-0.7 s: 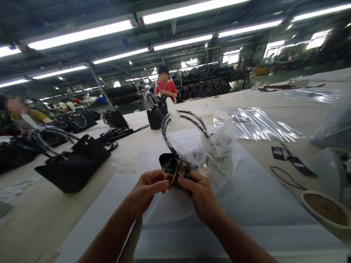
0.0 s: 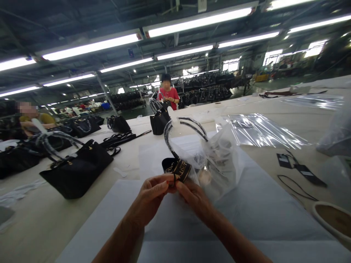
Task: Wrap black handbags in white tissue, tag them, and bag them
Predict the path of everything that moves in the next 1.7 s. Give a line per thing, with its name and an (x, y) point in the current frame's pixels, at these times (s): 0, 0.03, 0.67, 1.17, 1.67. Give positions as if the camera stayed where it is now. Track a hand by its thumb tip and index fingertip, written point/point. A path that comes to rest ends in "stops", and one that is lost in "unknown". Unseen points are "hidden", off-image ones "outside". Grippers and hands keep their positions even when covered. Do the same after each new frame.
black hang tag with gold lettering: (180, 171) (181, 171) (183, 172) (172, 192) (210, 227)
left hand: (169, 182)/(175, 177) (170, 182)/(176, 177) (179, 183)/(179, 180) (165, 205)/(163, 202) (222, 249)/(215, 252)

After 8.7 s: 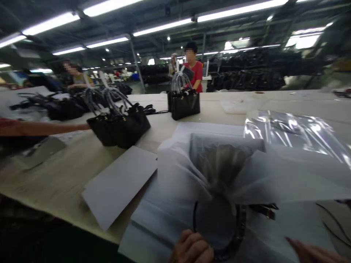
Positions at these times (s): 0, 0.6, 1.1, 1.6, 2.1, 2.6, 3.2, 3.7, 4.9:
black handbag with wrapped handles: (222, 172) (214, 165) (214, 165) (214, 165) (214, 165) hidden hidden hidden hidden
white tissue wrap: (230, 168) (295, 180) stops
white cardboard sheet: (121, 183) (112, 184) (74, 125) (222, 157) (224, 169) (224, 149) stops
clear plastic bag: (293, 133) (293, 133) (293, 133) (293, 133) (293, 133) (293, 133) (303, 113) (300, 112) (252, 106)

